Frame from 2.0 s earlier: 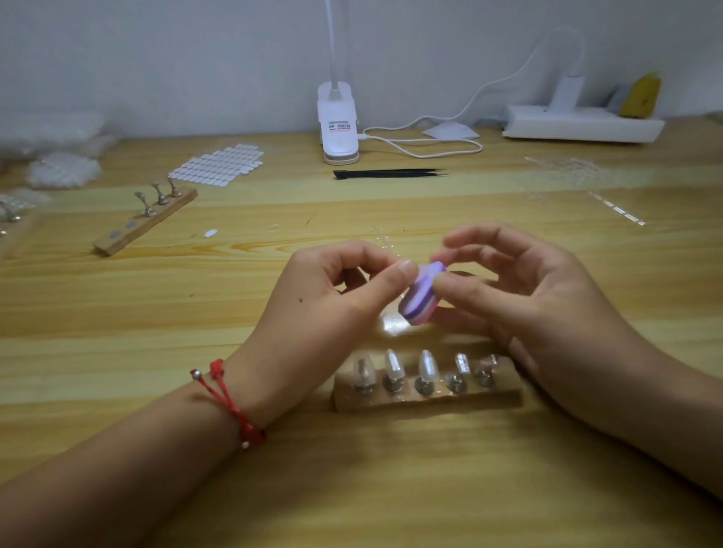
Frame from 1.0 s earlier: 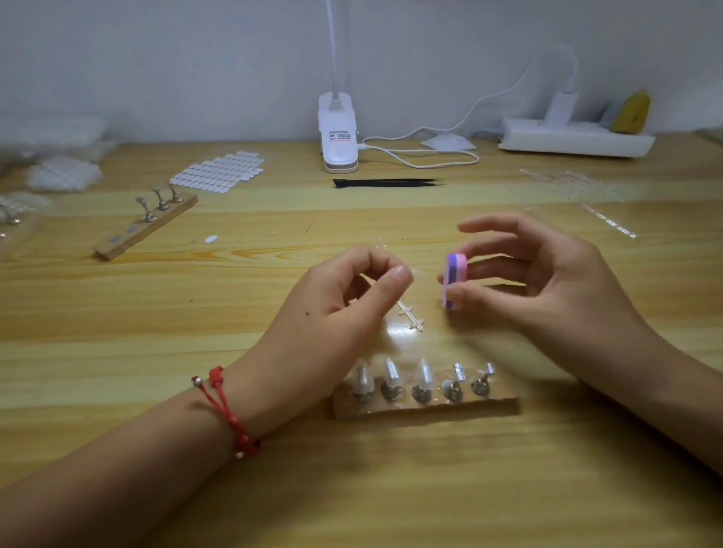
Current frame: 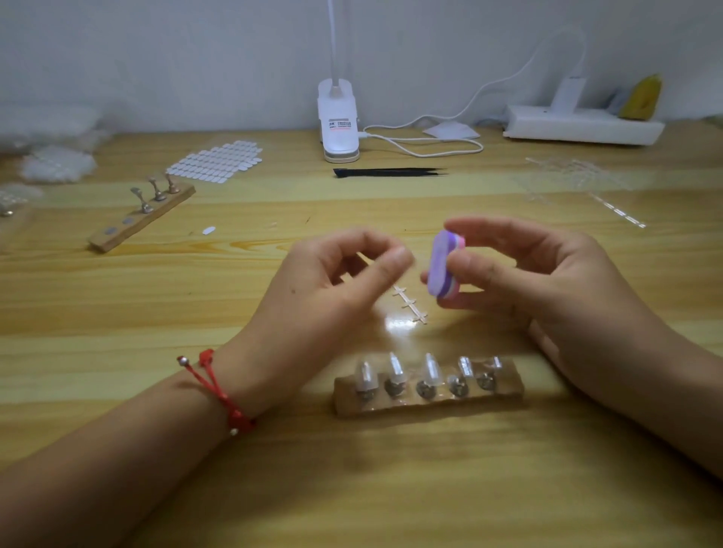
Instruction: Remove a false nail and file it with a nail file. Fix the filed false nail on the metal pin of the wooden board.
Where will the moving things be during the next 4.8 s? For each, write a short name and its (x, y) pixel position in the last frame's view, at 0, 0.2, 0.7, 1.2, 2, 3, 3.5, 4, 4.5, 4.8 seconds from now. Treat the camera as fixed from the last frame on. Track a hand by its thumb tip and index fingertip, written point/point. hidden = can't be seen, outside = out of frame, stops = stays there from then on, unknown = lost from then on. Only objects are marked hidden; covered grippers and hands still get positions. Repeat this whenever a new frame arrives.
purple and pink nail buffer: (445, 264) (432, 286) (439, 276) (477, 275) (498, 310) (523, 283) (526, 279) (513, 287) (527, 270) (532, 264)
clear false nail: (408, 253) (391, 235) (409, 251) (402, 235) (446, 279) (467, 365) stops
clear false nail: hidden hidden hidden hidden hidden hidden (381, 262) (380, 266) (440, 270) (441, 257)
clear plastic nail sprue strip: (409, 304) (409, 304) (409, 304) (409, 304) (409, 304) (409, 304) (409, 304) (402, 305) (460, 306) (454, 302)
left hand: (422, 255)/(415, 269) (412, 240)/(405, 255) (423, 255)/(421, 268) (410, 234)/(411, 248) (472, 302)/(462, 264) (490, 413)/(482, 382) (392, 272)/(371, 254) (384, 268)/(387, 270) (457, 272)/(415, 222) (446, 259)/(391, 209)
right hand: (463, 276)/(437, 233) (450, 298)/(428, 255) (457, 289)/(442, 248) (469, 265)/(436, 261) (449, 282)/(444, 297) (484, 243)/(446, 243) (487, 237)/(451, 242) (477, 251)/(440, 247) (460, 260)/(445, 260) (472, 256)/(452, 252)

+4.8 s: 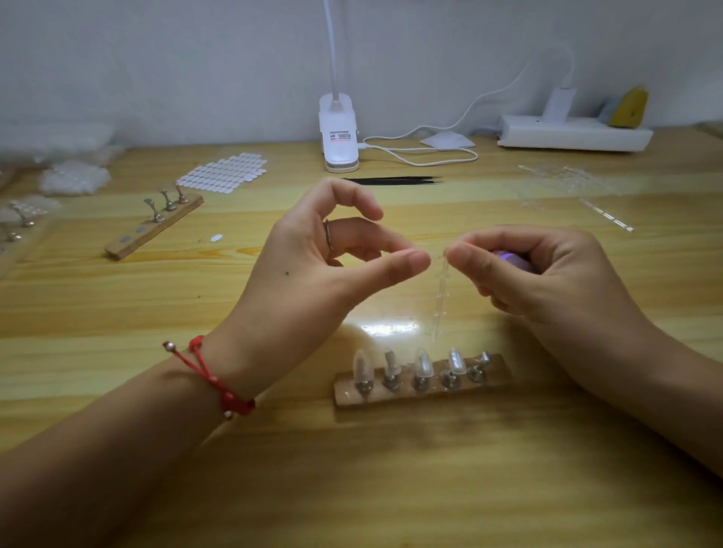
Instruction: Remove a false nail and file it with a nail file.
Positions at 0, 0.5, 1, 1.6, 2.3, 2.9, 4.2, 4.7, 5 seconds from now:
purple and pink nail buffer: (513, 263) (507, 265) (475, 261) (435, 289) (440, 285) (474, 281) (430, 280) stops
clear false nail: (430, 258) (430, 260) (408, 257) (423, 274) (428, 288) (425, 275) (413, 271) (414, 264) (423, 273)
clear plastic nail sprue strip: (441, 297) (440, 303) (416, 313) stops
left hand: (434, 260)/(385, 215) (443, 279)/(384, 227) (414, 260)/(373, 235) (433, 280)/(385, 251) (435, 291)/(388, 259) (432, 280)/(398, 265) (416, 274)/(421, 287) (416, 267)/(417, 284) (428, 279)/(430, 292)
right hand: (458, 257)/(441, 254) (450, 263)/(439, 271) (467, 258)/(439, 228) (449, 295)/(421, 251) (452, 290)/(424, 251) (419, 286)/(418, 287) (456, 284)/(419, 248) stops

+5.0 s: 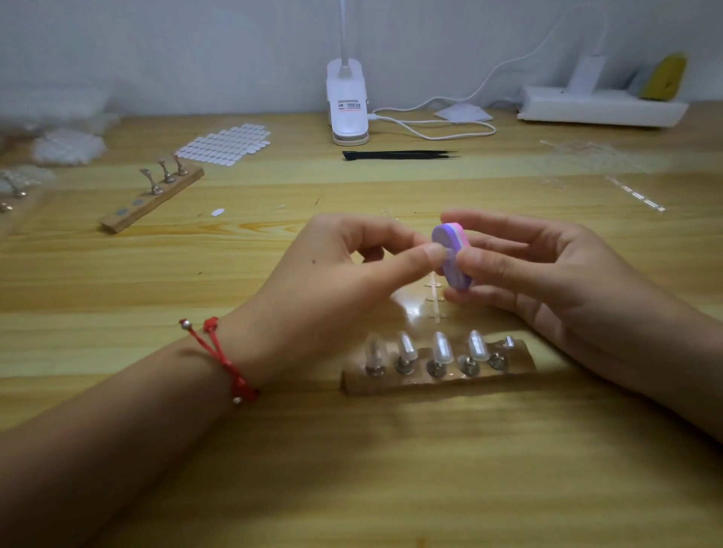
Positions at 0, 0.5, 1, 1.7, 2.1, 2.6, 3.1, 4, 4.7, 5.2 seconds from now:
purple and pink nail buffer: (453, 255) (458, 259) (458, 259) (461, 263) (460, 269) (461, 259) (462, 264) (459, 272) (509, 269) (516, 247)
clear false nail: (443, 251) (443, 249) (442, 243) (442, 242) (444, 245) (435, 229) (443, 261) (441, 261) (445, 244) (457, 229)
left hand: (448, 257)/(450, 271) (452, 252)/(447, 269) (457, 252)/(445, 269) (449, 243)/(453, 261) (455, 251)/(455, 271) (441, 233)/(445, 248) (461, 261)/(448, 282) (458, 265)/(445, 284) (462, 257)/(449, 277) (454, 243)/(459, 260)
right hand: (479, 266)/(438, 220) (481, 274)/(449, 224) (479, 267)/(443, 223) (482, 261)/(444, 228) (480, 264)/(445, 235) (489, 252)/(469, 233) (485, 255)/(469, 244) (479, 259)/(462, 250) (475, 239)/(475, 228) (460, 238)/(465, 203)

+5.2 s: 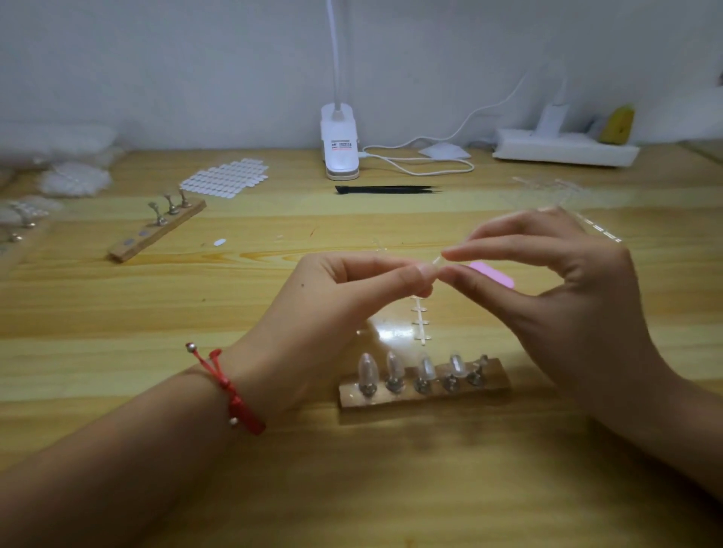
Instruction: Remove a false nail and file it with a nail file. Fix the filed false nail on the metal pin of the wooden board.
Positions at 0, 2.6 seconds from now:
wooden board with five metal pins: (425, 390) outside
right hand: (439, 272)/(442, 242) outside

